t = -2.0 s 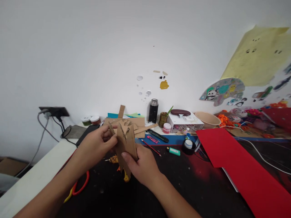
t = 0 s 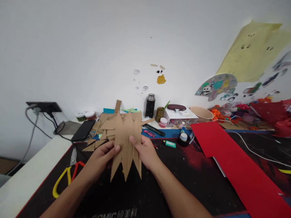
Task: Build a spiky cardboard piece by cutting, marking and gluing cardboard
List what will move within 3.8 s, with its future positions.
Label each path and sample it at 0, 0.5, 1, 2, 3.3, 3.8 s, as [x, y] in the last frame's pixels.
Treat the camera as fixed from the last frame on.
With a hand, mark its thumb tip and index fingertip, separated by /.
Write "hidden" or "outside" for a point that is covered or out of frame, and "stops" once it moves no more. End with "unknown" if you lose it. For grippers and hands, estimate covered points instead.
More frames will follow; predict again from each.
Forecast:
left hand: [122, 146]/[121, 151] [127, 157]/[124, 162] [128, 158]/[124, 161] [130, 160]/[125, 159] [129, 164]/[128, 157] [128, 157]/[127, 157]

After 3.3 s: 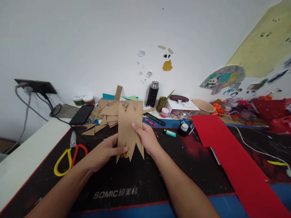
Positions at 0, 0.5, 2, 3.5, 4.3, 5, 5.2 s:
spiky brown cardboard piece: [130, 129] [130, 129] [123, 132] [125, 134] [125, 133] [120, 142] [121, 142]
left hand: [131, 148]/[129, 142] [131, 142]/[129, 142] [119, 129]/[120, 130] [120, 132]/[123, 132] [119, 130]/[121, 131] [121, 132]/[123, 136] [113, 126]/[122, 130]
right hand: [131, 123]/[130, 125] [131, 123]/[129, 127] [130, 125]/[126, 128] [132, 125]/[121, 130] [139, 120]/[122, 132] [128, 125]/[133, 133] [129, 125]/[136, 132]

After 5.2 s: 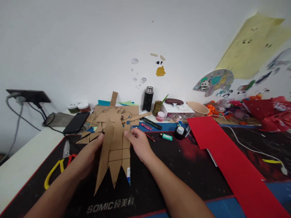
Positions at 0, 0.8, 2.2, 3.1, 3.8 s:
spiky brown cardboard piece: [116, 149] [114, 146] [111, 144] [113, 145] [123, 147]
left hand: [108, 133]/[118, 136] [115, 139]/[115, 137] [111, 138]/[112, 136] [121, 141]/[118, 133] [128, 148]/[125, 132]
right hand: [124, 131]/[131, 138] [116, 141]/[121, 145] [116, 138]/[112, 139] [126, 130]/[122, 141] [133, 128]/[116, 132]

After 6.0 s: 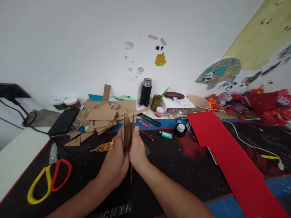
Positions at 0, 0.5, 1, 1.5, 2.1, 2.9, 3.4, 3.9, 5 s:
spiky brown cardboard piece: [128, 142] [137, 134] [138, 133] [135, 135] [133, 137] [134, 136] [130, 143] [129, 143] [124, 143]
left hand: [129, 147]/[125, 125] [135, 139]/[133, 120] [135, 139]/[134, 120] [135, 140]/[131, 119] [134, 142]/[129, 120] [137, 141]/[131, 119] [129, 135]/[130, 123] [122, 131]/[133, 130] [122, 131]/[131, 139]
right hand: [138, 122]/[117, 133] [146, 118]/[124, 127] [148, 118]/[126, 127] [144, 121]/[127, 122] [142, 123]/[126, 123] [142, 121]/[127, 123] [140, 119]/[125, 122] unknown

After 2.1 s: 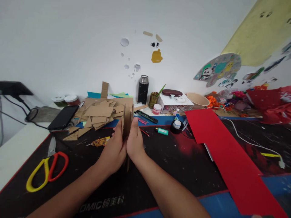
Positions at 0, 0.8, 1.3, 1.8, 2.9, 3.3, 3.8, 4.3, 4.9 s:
spiky brown cardboard piece: [127, 132] [128, 131] [125, 138] [124, 138] [118, 137] [119, 139] [114, 137] [113, 137] [114, 139]
left hand: [128, 137]/[124, 115] [131, 136]/[126, 115] [123, 129]/[125, 119] [117, 125]/[129, 125] [116, 126]/[125, 134] [120, 126]/[125, 134] [109, 124]/[124, 128] [110, 124]/[123, 134] [115, 126]/[121, 142]

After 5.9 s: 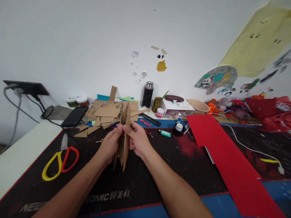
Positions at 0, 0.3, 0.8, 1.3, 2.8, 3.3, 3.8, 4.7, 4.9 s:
spiky brown cardboard piece: [123, 135] [123, 135] [123, 135] [126, 130] [125, 125] [125, 125] [126, 126] [125, 135] [123, 137]
left hand: [126, 125]/[128, 136] [127, 124]/[127, 137] [125, 122]/[129, 138] [119, 124]/[135, 129] [125, 127]/[128, 129] [125, 127]/[129, 128] [125, 126]/[128, 132] [129, 140]/[128, 134] [122, 137]/[124, 132]
right hand: [121, 125]/[121, 126] [121, 125]/[121, 126] [124, 123]/[123, 126] [134, 119]/[132, 124] [123, 125]/[120, 125] [121, 127]/[120, 124] [132, 119]/[121, 124] [138, 115]/[131, 116] [137, 115]/[135, 118]

